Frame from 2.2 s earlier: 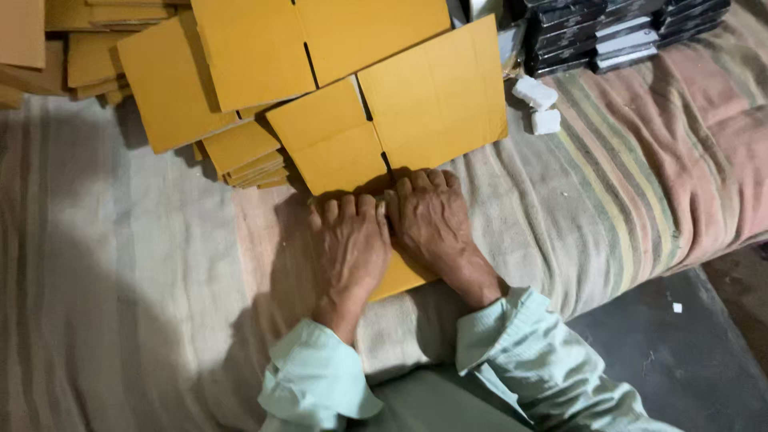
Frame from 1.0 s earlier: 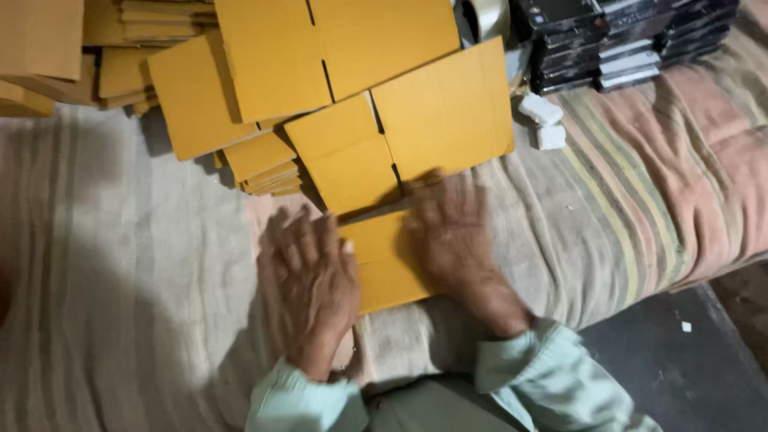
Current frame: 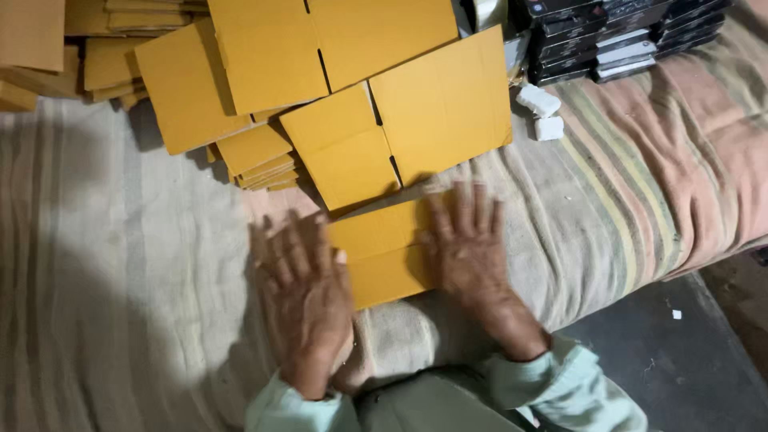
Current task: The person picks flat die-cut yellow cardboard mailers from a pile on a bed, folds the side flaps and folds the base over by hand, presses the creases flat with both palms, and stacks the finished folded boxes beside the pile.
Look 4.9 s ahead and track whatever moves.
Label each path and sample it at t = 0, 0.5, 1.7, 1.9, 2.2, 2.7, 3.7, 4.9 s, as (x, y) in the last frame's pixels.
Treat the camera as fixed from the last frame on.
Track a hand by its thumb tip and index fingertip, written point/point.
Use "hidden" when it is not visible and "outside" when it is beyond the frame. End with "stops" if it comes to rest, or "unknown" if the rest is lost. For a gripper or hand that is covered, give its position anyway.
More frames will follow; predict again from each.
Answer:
folded yellow cardboard box: (384, 252) (387, 252) (395, 249) (393, 251) (389, 256) (393, 253) (383, 236) (402, 269)
left hand: (343, 256)/(315, 218) (341, 256)/(313, 220) (366, 213)/(357, 209) (359, 208)/(352, 213) (383, 305)/(364, 234) (387, 315)/(356, 257) (359, 288)/(341, 233) (285, 270)/(304, 246)
right hand: (422, 235)/(432, 188) (430, 230)/(445, 184) (392, 212)/(396, 197) (401, 206)/(408, 204) (415, 274)/(417, 207) (404, 306)/(427, 238) (428, 267)/(415, 210) (328, 278)/(330, 222)

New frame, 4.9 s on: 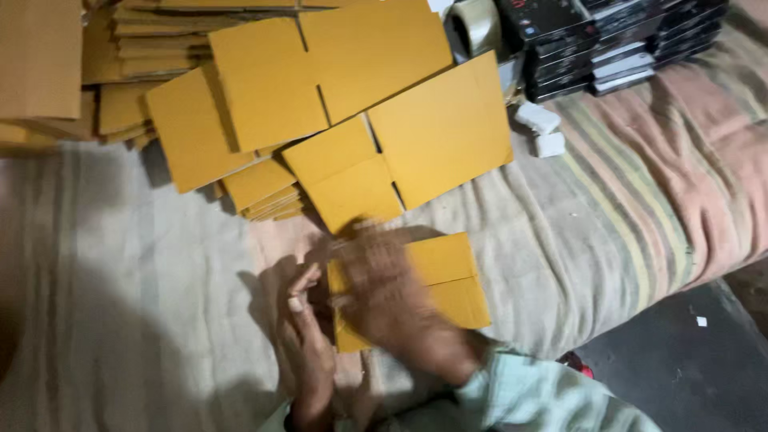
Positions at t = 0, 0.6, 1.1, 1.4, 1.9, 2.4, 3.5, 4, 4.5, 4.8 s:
folded yellow cardboard box: (410, 290) (396, 299) (394, 284) (388, 286) (379, 290) (379, 289) (391, 286) (381, 285) (385, 285) (388, 287)
left hand: (293, 297)/(311, 271) (345, 294)/(327, 254) (334, 288)/(319, 247) (351, 264)/(325, 237) (335, 270)/(309, 244) (333, 261)/(306, 238) (356, 248)/(348, 255) (350, 253)/(343, 250) (364, 247)/(356, 253) (360, 247)/(352, 254)
right hand: (337, 302)/(337, 246) (431, 264)/(449, 215) (332, 280)/(337, 232) (406, 244)/(415, 199) (394, 248)/(404, 204) (404, 235)/(416, 192) (362, 248)/(378, 249) (381, 241)/(391, 239) (376, 239)/(389, 236) (373, 254)/(386, 249)

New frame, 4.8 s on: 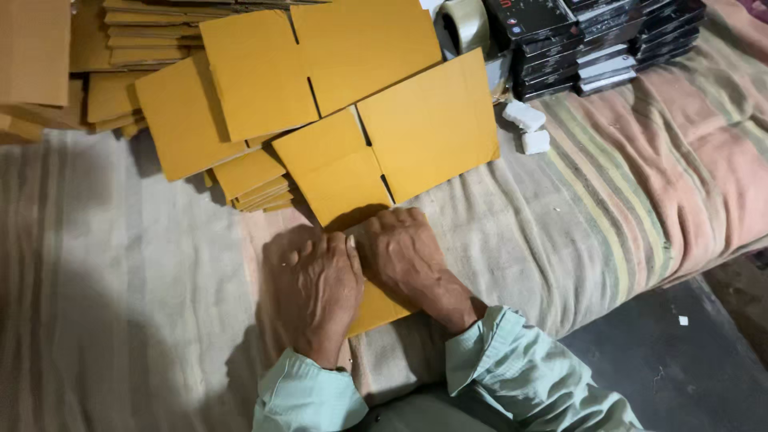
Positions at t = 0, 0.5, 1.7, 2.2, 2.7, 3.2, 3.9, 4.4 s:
left hand: (349, 241)/(342, 248) (361, 232)/(358, 217) (378, 338)/(333, 263) (369, 339)/(324, 273) (360, 336)/(313, 275) (361, 319)/(319, 265) (353, 273)/(320, 236) (357, 261)/(322, 232)
right hand: (362, 247)/(375, 243) (340, 268)/(338, 241) (387, 331)/(390, 240) (438, 287)/(422, 231) (416, 305)/(421, 237) (404, 308)/(413, 241) (374, 264)/(383, 215) (377, 259)/(396, 208)

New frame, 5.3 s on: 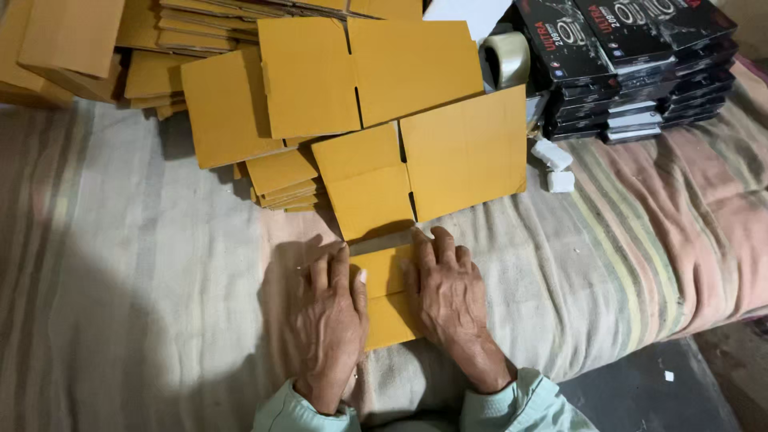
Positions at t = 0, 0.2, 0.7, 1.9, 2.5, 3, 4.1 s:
right hand: (405, 264)/(419, 224) (384, 287)/(419, 232) (380, 280)/(411, 232) (417, 267)/(421, 230) (395, 273)/(423, 240) (419, 263)/(420, 233) (409, 265)/(421, 233)

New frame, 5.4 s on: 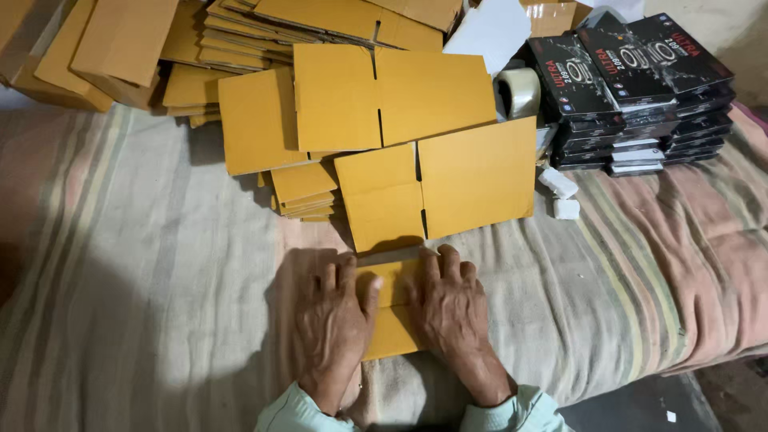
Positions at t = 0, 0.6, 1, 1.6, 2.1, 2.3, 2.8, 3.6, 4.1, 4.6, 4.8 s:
yellow die-cut cardboard mailer: (434, 185) (434, 185) (434, 185) (434, 185) (434, 185) (434, 185) (434, 185) (418, 186) (417, 233) (383, 289) (379, 307)
left hand: (372, 280)/(348, 254) (374, 279)/(350, 254) (372, 279)/(354, 255) (367, 284)/(348, 252) (395, 288)/(376, 250) (360, 284)/(332, 250) (348, 307)/(324, 278) (346, 223)/(337, 215) (319, 273)/(322, 266) (332, 322)/(333, 298) (330, 319)/(327, 285)
right hand: (413, 284)/(429, 249) (392, 284)/(431, 243) (402, 282)/(429, 244) (393, 292)/(410, 245) (400, 283)/(414, 243) (431, 270)/(447, 236) (442, 303)/(466, 258) (351, 374)/(331, 322) (517, 252)/(530, 226) (498, 264)/(464, 236) (459, 271)/(438, 239)

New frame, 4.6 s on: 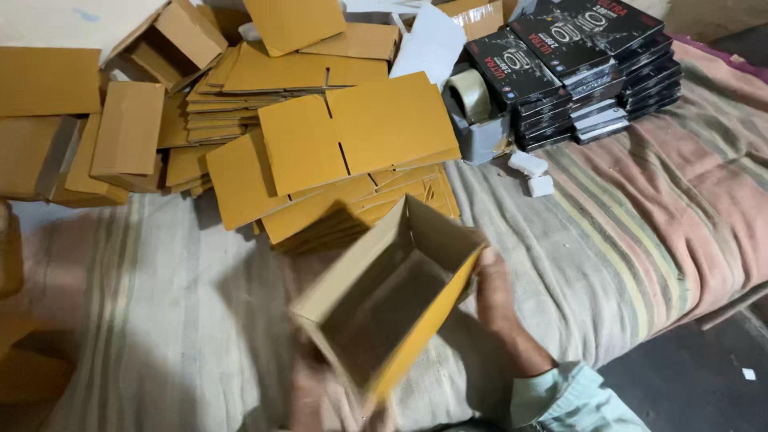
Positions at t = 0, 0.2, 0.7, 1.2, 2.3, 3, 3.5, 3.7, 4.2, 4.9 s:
yellow die-cut cardboard mailer: (390, 300) (387, 318) (384, 316) (383, 294) (382, 294) (386, 295) (381, 293) (391, 295) (379, 298) (383, 298)
left hand: (353, 342)/(351, 319) (350, 339)/(343, 308) (389, 396)/(369, 330) (359, 381)/(277, 288) (360, 329)/(335, 294) (329, 336)/(319, 280) (306, 354)/(311, 289) (303, 355)/(309, 288) (341, 316)/(313, 281) (351, 266)/(328, 274)
right hand: (490, 252)/(457, 233) (449, 267)/(429, 242) (447, 208)/(402, 206) (516, 261)/(479, 212) (441, 264)/(447, 226) (366, 311)/(376, 253) (397, 275)/(415, 221) (346, 302)/(364, 246) (397, 274)/(408, 226) (403, 279)/(415, 233)

